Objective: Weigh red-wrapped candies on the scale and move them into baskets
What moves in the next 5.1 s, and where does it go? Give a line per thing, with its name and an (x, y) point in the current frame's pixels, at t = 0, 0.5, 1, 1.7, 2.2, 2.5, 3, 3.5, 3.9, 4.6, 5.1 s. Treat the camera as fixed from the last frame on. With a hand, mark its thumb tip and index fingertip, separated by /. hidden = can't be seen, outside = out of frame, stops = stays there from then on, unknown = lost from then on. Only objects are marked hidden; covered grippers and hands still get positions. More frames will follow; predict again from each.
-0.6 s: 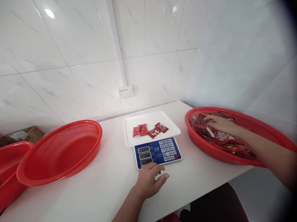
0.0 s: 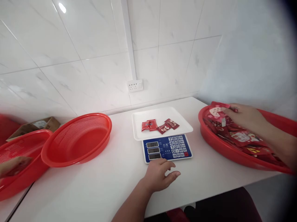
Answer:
dark red candy packet: (163, 129) (163, 129) (163, 129) (163, 129) (163, 129) (163, 129) (163, 129) (168, 127) (167, 124) (174, 125) (172, 125)
dark red candy packet: (172, 124) (172, 124) (172, 124) (172, 124) (172, 124) (172, 124) (172, 124) (172, 124) (172, 124) (172, 124) (176, 129)
red and pink candy packet: (217, 112) (175, 119) (162, 121) stops
red and white KitKat packet: (224, 122) (188, 124) (185, 145) (179, 165) (176, 149) (167, 131) (157, 132) stops
left hand: (179, 173)/(176, 168) (185, 182)/(179, 172) (187, 180)/(181, 169) (182, 172)/(186, 172) (181, 173)/(178, 179) (182, 172)/(179, 175) stops
right hand: (221, 109)/(223, 115) (178, 118)/(178, 119) (172, 131)/(173, 133) (182, 164)/(181, 168) (179, 145)/(185, 153) (170, 131)/(173, 136) (172, 132)/(169, 128) (168, 128)/(163, 126) (170, 124)/(166, 125) (181, 124)/(177, 123) (177, 125)/(175, 126)

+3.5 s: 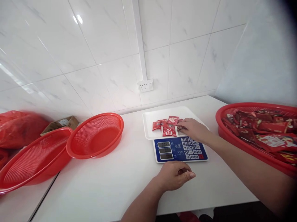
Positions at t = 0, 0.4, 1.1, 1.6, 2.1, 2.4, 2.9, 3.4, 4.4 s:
small red candy packet: (156, 125) (156, 125) (156, 125) (156, 125) (156, 125) (156, 125) (157, 125) (158, 122) (202, 185)
dark red candy packet: (180, 127) (178, 124) (187, 125) (185, 125) (180, 129) stops
dark red candy packet: (185, 124) (185, 124) (185, 124) (189, 129) (187, 124) stops
left hand: (195, 174)/(193, 175) (196, 175)/(194, 176) (197, 175)/(194, 176) (196, 175)/(194, 176) (196, 175)/(194, 175) (186, 164)/(185, 163) (154, 130)/(158, 118) (153, 129)/(155, 123) (209, 194)/(199, 176)
right hand: (181, 128)/(175, 125) (182, 124)/(178, 125) (195, 123)/(191, 123) (191, 125)/(188, 126) (194, 135)/(189, 133) (208, 163)/(204, 161) (212, 169)/(207, 166) (213, 170)/(207, 167) (205, 184)/(199, 184)

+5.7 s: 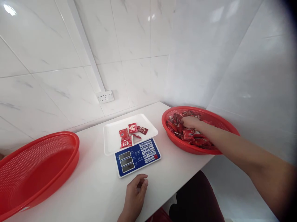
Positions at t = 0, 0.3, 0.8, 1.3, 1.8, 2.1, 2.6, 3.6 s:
crimson candy packet: hidden (173, 120) (168, 111) (139, 134) stops
left hand: (146, 179)/(147, 178) (148, 180)/(149, 179) (148, 181)/(150, 179) (146, 183)/(149, 179) (152, 187)/(154, 181) (148, 186)/(151, 181) (68, 178)/(60, 172) (108, 177)/(109, 172)

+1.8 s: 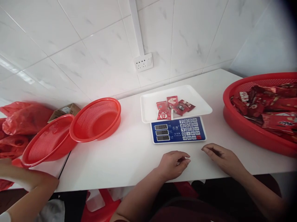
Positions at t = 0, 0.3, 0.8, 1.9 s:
left hand: (189, 161)/(191, 157) (185, 158)/(188, 156) (116, 130)/(111, 125) (145, 139)/(145, 136)
right hand: (202, 149)/(202, 152) (200, 152)/(199, 154) (202, 151)/(199, 153) (236, 99)/(235, 97)

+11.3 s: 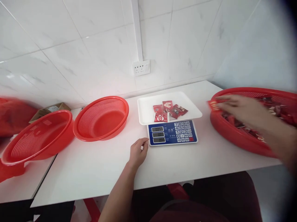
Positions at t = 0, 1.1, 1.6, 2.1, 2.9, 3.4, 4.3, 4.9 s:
dark red candy packet: (181, 110) (181, 110) (181, 110) (181, 110) (181, 110) (177, 105) hidden hidden
red and pink candy packet: (168, 105) (168, 105) (168, 105) (168, 105) (173, 110) hidden hidden hidden
red and white KitKat packet: (161, 117) (161, 117) (161, 117) (158, 113) (116, 123) (116, 123) hidden hidden
red packet with yellow lettering: hidden (178, 113) (178, 113) (178, 113) (180, 114) (173, 109) hidden hidden
left hand: (146, 143)/(149, 140) (145, 141)/(147, 139) (166, 126)/(159, 112) (161, 114)/(159, 107) (185, 113)/(178, 102) (181, 108)/(174, 104) (120, 111)/(117, 111) (140, 128)/(140, 125)

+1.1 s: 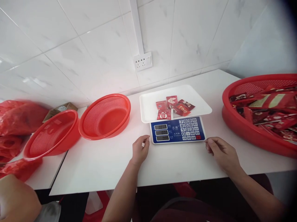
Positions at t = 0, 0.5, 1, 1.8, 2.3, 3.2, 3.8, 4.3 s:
dark red candy packet: (187, 105) (187, 105) (187, 105) (187, 105) (182, 101) hidden hidden hidden
red and pink candy packet: (172, 101) (172, 101) (172, 101) (178, 106) hidden hidden hidden hidden
red and white KitKat packet: (164, 115) (164, 115) (161, 109) (117, 122) (117, 122) hidden hidden hidden
red packet with yellow lettering: (183, 109) (183, 109) (183, 109) (184, 111) (177, 105) hidden hidden hidden
left hand: (147, 139)/(150, 137) (168, 124)/(161, 109) (163, 111)/(161, 103) (190, 109)/(183, 97) (187, 104)/(178, 100) (120, 110)/(118, 110) (142, 127)/(141, 123) (144, 128)/(145, 126)
right hand: (207, 139)/(206, 144) (206, 140)/(205, 146) (205, 143)/(201, 146) (201, 143)/(198, 145) (201, 143)/(197, 146) (199, 145)/(196, 145) (275, 118)/(264, 106) outside

